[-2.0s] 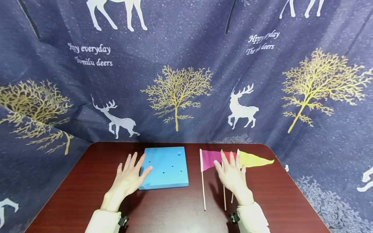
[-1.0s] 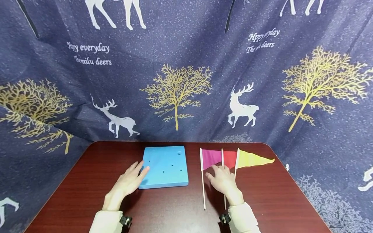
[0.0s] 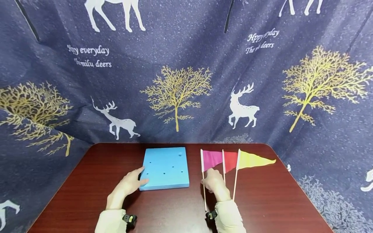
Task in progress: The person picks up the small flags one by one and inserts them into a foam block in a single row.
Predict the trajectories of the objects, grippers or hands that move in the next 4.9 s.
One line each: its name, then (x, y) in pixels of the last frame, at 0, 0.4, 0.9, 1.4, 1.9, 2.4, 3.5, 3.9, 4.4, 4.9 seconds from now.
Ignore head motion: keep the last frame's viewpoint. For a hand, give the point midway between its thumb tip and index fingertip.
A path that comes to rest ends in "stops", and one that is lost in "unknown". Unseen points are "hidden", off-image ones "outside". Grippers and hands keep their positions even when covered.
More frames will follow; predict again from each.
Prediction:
magenta pennant flag on a stick: (207, 161) (205, 161) (204, 159) (207, 153) (209, 145) (209, 136) (181, 130) (170, 127) (161, 125) (158, 122)
right hand: (204, 183) (203, 184) (203, 184) (205, 176) (204, 170) (198, 166) (168, 161) (158, 158) (149, 154) (148, 152)

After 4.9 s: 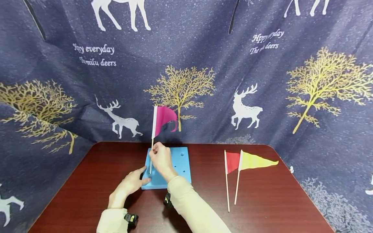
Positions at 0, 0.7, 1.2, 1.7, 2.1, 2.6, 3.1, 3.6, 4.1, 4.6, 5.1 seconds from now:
magenta pennant flag on a stick: (161, 121) (159, 122) (156, 126) (154, 128) stops
right hand: (151, 152) (150, 151) (148, 155) (147, 158) (146, 155) (153, 156) (175, 164) (204, 167) (224, 177) (227, 182) (226, 184)

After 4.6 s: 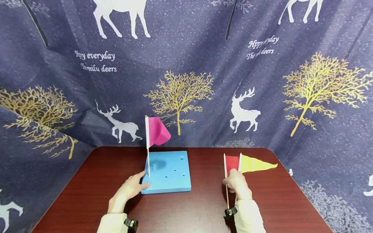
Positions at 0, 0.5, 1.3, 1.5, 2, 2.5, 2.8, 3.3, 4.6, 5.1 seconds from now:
red pennant flag on a stick: (230, 164) (230, 165) (229, 152) (231, 148) (219, 142) (212, 140) (206, 139) (195, 137) (175, 127) (172, 130)
right hand: (226, 184) (226, 187) (223, 176) (220, 172) (207, 168) (198, 168) (190, 168) (180, 167) (165, 154) (163, 158)

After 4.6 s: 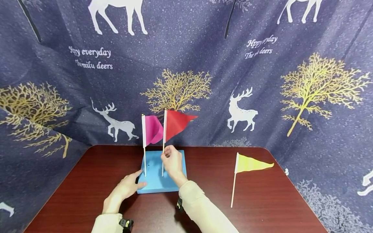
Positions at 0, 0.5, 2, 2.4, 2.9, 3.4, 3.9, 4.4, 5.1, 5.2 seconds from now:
right hand: (162, 153) (160, 157) (159, 156) (163, 156) (186, 162) (214, 165) (231, 172) (232, 183) (234, 190) (234, 189)

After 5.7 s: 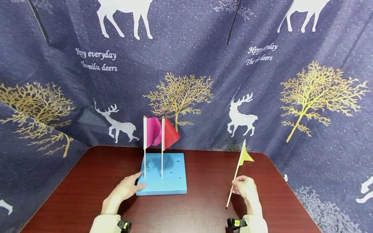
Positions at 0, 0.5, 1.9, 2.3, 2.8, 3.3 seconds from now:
yellow pennant flag on a stick: (244, 156) (243, 145) (199, 127) (193, 127) (190, 127) (189, 129)
right hand: (233, 184) (227, 176) (188, 165) (182, 158) (180, 159) (180, 163)

